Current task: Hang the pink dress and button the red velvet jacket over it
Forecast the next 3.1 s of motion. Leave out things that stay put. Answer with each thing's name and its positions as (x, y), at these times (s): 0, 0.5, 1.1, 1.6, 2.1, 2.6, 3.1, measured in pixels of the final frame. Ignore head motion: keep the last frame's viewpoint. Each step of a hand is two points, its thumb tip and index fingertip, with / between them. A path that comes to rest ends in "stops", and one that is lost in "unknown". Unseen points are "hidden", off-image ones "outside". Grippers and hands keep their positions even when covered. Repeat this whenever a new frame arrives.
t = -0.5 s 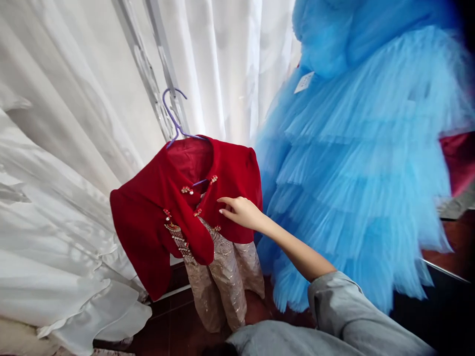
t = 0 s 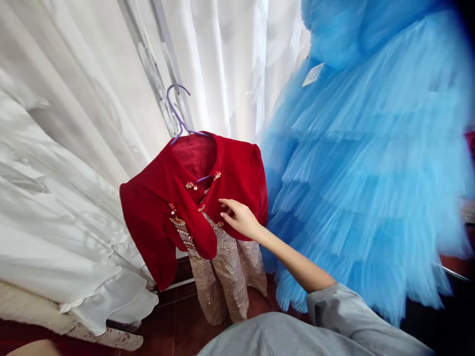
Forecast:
red velvet jacket: (194, 196) (204, 198) (203, 192) (210, 183) (207, 184) (210, 196) (207, 194)
right hand: (223, 213)/(217, 201) (232, 212)/(229, 210) (265, 216)/(263, 211) (197, 240)/(193, 225) (207, 248)/(203, 239) (231, 245)/(230, 250) (242, 216)/(268, 199)

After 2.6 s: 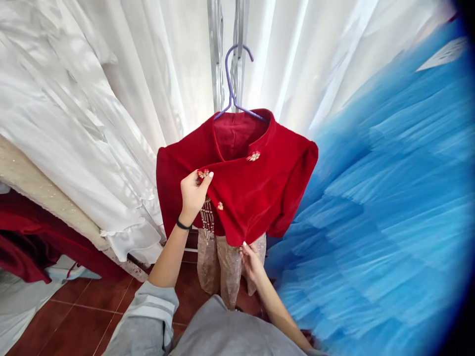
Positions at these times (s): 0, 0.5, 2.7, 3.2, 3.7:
pink brocade dress: (226, 265) (226, 265) (228, 220) (233, 218) (236, 225)
left hand: (214, 174)/(211, 179) (209, 190)/(210, 179) (199, 218)/(197, 216) (202, 213)/(200, 211) (157, 166)/(150, 151)
right hand: (243, 237)/(241, 241) (267, 214)/(303, 206) unknown

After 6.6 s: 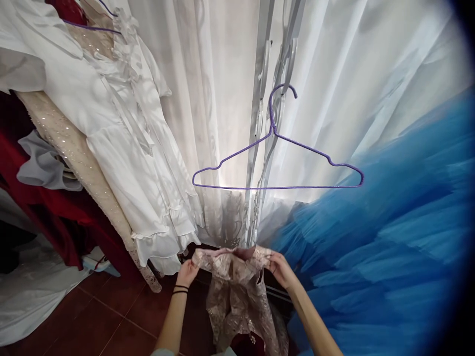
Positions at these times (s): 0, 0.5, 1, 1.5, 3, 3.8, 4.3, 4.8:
red velvet jacket: (247, 345) (247, 345) (247, 345) (247, 345) (247, 345) (247, 345) (257, 306) (266, 271)
pink brocade dress: (237, 292) (232, 258) (247, 258) (263, 245) (258, 246) stops
left hand: (195, 246)/(197, 248) (177, 189)/(171, 176) (218, 174)/(215, 172) (209, 168)/(205, 169) (227, 162)/(225, 162) unknown
right hand: (267, 259)/(264, 256) (286, 233)/(295, 222) (314, 229)/(326, 220) (347, 184)/(352, 172) (317, 166)/(313, 163) unknown

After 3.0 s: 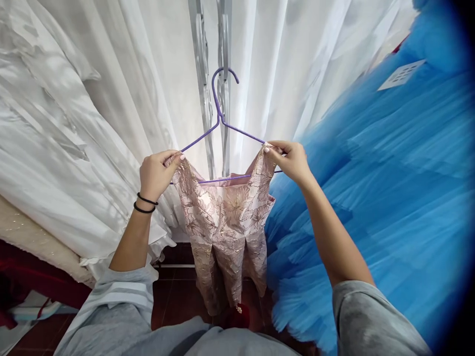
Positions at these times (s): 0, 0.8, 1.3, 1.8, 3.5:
red velvet jacket: (239, 316) (239, 316) (237, 284) (236, 254) (203, 295)

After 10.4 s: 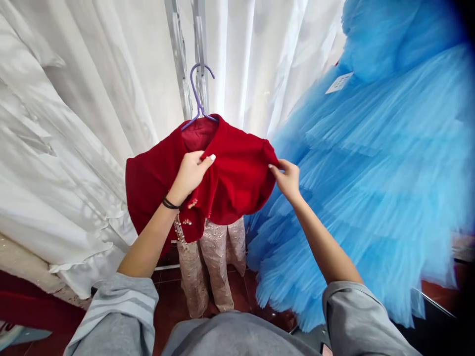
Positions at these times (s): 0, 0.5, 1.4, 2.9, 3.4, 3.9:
left hand: (214, 155)/(209, 165) (206, 192)/(205, 193) (197, 186)/(196, 187) (176, 172)/(170, 166) (182, 158)/(185, 142) (173, 127)/(174, 130)
right hand: (267, 165)/(266, 166) (251, 211)/(251, 213) (250, 217)/(250, 220) (220, 238)/(218, 238) (257, 254)/(254, 224) (297, 230)/(318, 213)

